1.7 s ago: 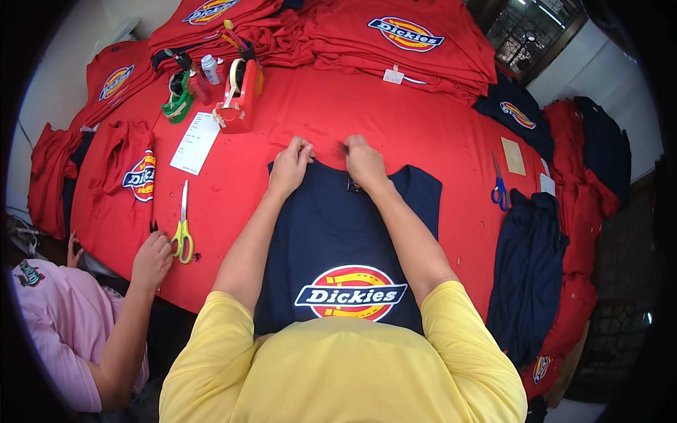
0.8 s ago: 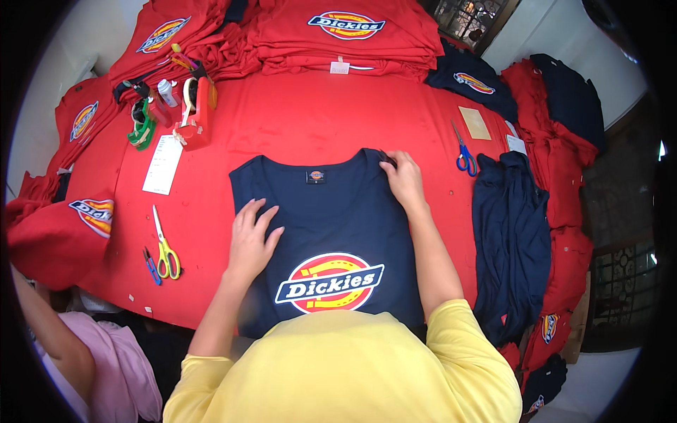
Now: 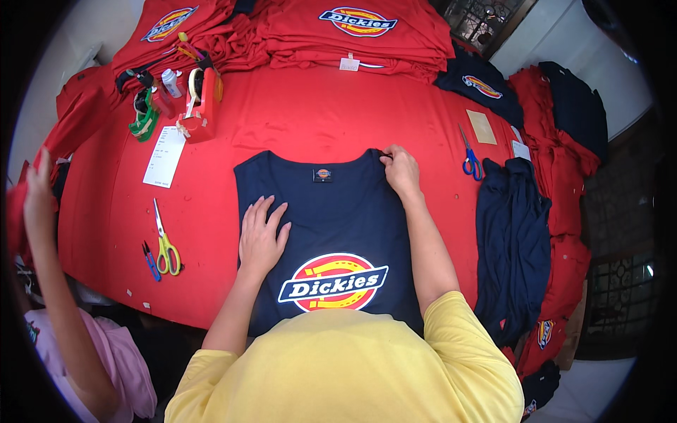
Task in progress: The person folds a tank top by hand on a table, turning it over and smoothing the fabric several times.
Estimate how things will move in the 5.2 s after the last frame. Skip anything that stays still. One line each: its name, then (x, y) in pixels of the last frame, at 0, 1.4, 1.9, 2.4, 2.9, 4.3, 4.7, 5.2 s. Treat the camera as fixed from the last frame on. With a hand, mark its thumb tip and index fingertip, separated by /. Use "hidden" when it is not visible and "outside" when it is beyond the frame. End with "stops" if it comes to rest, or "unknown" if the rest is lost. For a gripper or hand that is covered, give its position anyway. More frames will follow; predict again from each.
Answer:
black thread snips: (386, 155) (426, 167) stops
right hand: (387, 156)/(391, 152) (341, 177)/(336, 179) (328, 176)/(330, 183) (327, 173)/(327, 180) (330, 180)/(328, 178) (376, 150)/(377, 146) (382, 143)/(388, 143) (378, 139)/(386, 136)

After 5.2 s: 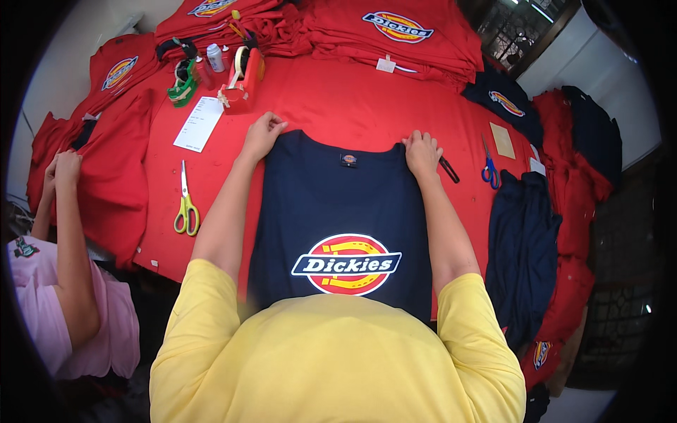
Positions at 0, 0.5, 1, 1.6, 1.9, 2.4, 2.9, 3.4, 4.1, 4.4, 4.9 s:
navy Dickies tank top: (345, 231) (342, 232) (351, 237) (356, 248) (343, 247) (351, 243) (343, 241) (346, 216) (352, 207) (337, 222) (321, 214)
left hand: (285, 124)/(275, 125) (264, 255)/(253, 252) (288, 270)/(282, 260) (267, 234)/(262, 235) (258, 208)/(255, 210) (292, 247)/(288, 229) (252, 245)/(246, 242) (315, 155)/(292, 129) (305, 137)/(299, 122) (269, 155)/(269, 140) (358, 238)/(366, 225)
right hand: (408, 138)/(415, 137) (304, 145)/(292, 139) (373, 167)/(358, 159) (292, 263)/(284, 252) (311, 257)/(313, 251) (322, 252)/(323, 247) (413, 211)/(409, 205) (394, 145)/(404, 131) (398, 142)/(404, 135) (389, 183)/(384, 175) (369, 218)/(374, 211)

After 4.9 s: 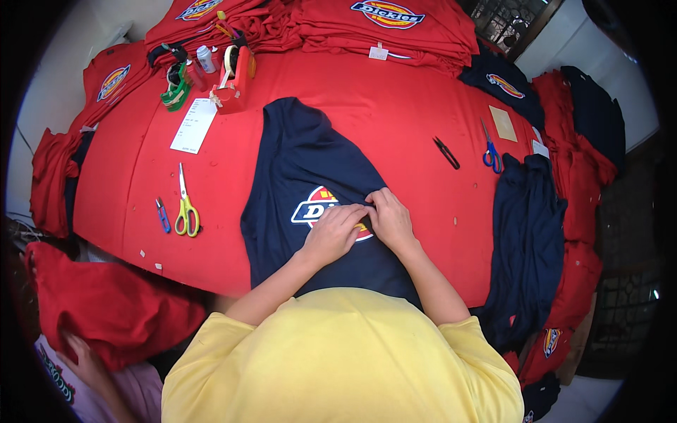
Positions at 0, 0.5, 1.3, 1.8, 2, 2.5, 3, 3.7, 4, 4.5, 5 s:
navy Dickies tank top: (317, 206) (344, 208) (330, 210) (331, 208) (333, 211) (336, 218) (361, 130) (367, 126) (371, 139) (365, 157) (366, 206)
black thread snips: (446, 152) (446, 152) (446, 152) (468, 165) (479, 188) stops
left hand: (356, 228)/(364, 214) (377, 233)/(377, 220) (262, 227)/(251, 215) (256, 238)/(245, 231) (252, 238)/(242, 235) (226, 233)/(222, 223) (253, 58)/(240, 35) (242, 191)/(241, 182) (245, 210)/(248, 187) (224, 222)/(233, 212) (165, 257)/(178, 234)
right hand: (367, 207)/(372, 200) (423, 201)/(420, 196) (419, 224)/(424, 223) (450, 175)/(464, 169) (429, 226)/(434, 219) (420, 235)/(422, 220) (481, 82)/(498, 73) (472, 212)/(475, 207) (466, 221)/(472, 213) (476, 254)/(473, 255) (529, 289)/(512, 284)

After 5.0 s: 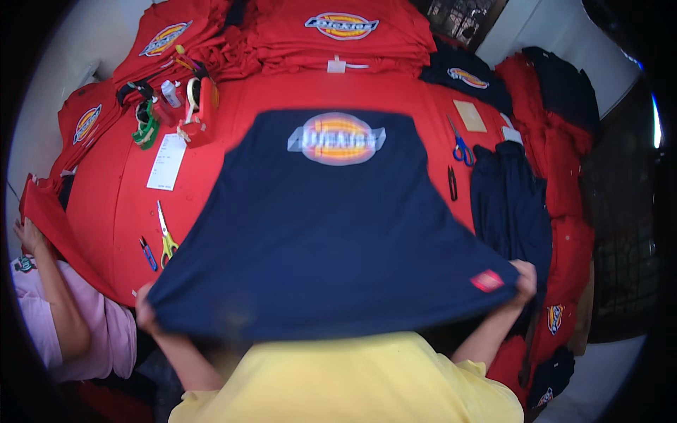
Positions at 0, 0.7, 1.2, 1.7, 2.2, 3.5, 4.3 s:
navy Dickies tank top: (333, 222) (336, 175) (335, 191) (333, 198) (333, 164) (324, 127) (345, 153)
left hand: (154, 296)/(162, 272) (252, 236)/(237, 210) (268, 303)/(266, 283) (232, 309)/(244, 290) (206, 146)/(214, 145) (144, 45)/(153, 42) (131, 179)/(138, 166)
right hand: (517, 273)/(498, 271) (411, 218)/(417, 200) (425, 265)/(434, 251) (469, 257)/(464, 261) (459, 153)/(456, 126) (505, 79)/(499, 73) (525, 169)/(527, 159)

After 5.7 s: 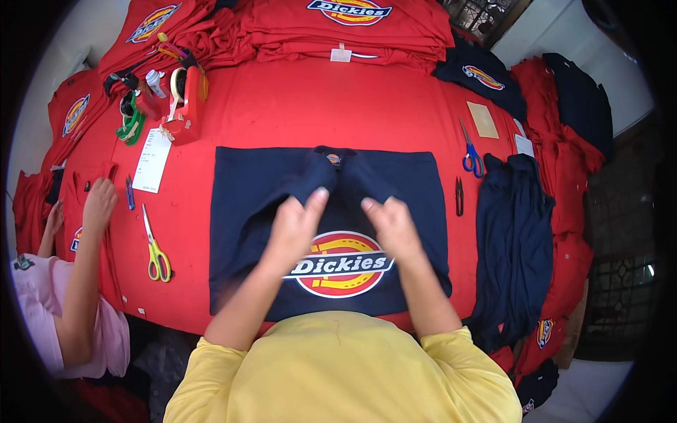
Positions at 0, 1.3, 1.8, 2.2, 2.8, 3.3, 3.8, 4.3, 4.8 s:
navy Dickies tank top: (331, 233) (329, 236) (338, 231) (339, 237) (339, 244) (447, 355) (524, 53) (490, 81) (490, 81)
navy Dickies tank top: (513, 243) (513, 243) (513, 243) (513, 243) (513, 243) (513, 243) (513, 243) (513, 243) (534, 249)
left hand: (317, 191)/(314, 193) (312, 238)/(333, 236) (313, 244)/(318, 258) (251, 246)/(237, 219) (212, 329)/(210, 326) (99, 281)/(85, 247) outside (423, 164)/(421, 146) (433, 303)/(437, 280)
right hand: (376, 197)/(376, 204) (369, 206)/(355, 210) (359, 199)/(349, 206) (446, 217)/(436, 220) (457, 292)/(460, 292) (573, 292)/(578, 271) (601, 93)/(598, 89) (547, 183)/(545, 179) (546, 237)/(551, 234)

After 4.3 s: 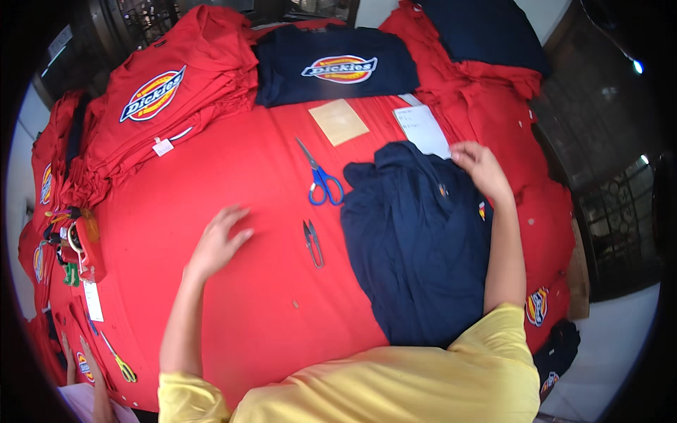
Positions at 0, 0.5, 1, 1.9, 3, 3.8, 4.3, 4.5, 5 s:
navy Dickies tank top: (418, 243) (413, 293) (279, 344) (253, 370) (264, 403) (222, 419) (233, 359) (218, 335) (224, 328)
left hand: (251, 230)/(247, 208) (298, 377)/(300, 352) (176, 363)/(180, 351) (190, 345)/(190, 347) outside outside/(131, 413) (133, 320)/(147, 308) (116, 289)/(129, 277) (125, 274)/(137, 272)
right hand: (451, 156)/(450, 150) (417, 283)/(432, 271) (303, 375)/(301, 360) (270, 358)/(267, 343) (345, 369)/(338, 366) (375, 412)/(316, 383) (260, 274)/(243, 274) (253, 235)/(238, 229) (242, 218)/(237, 217)

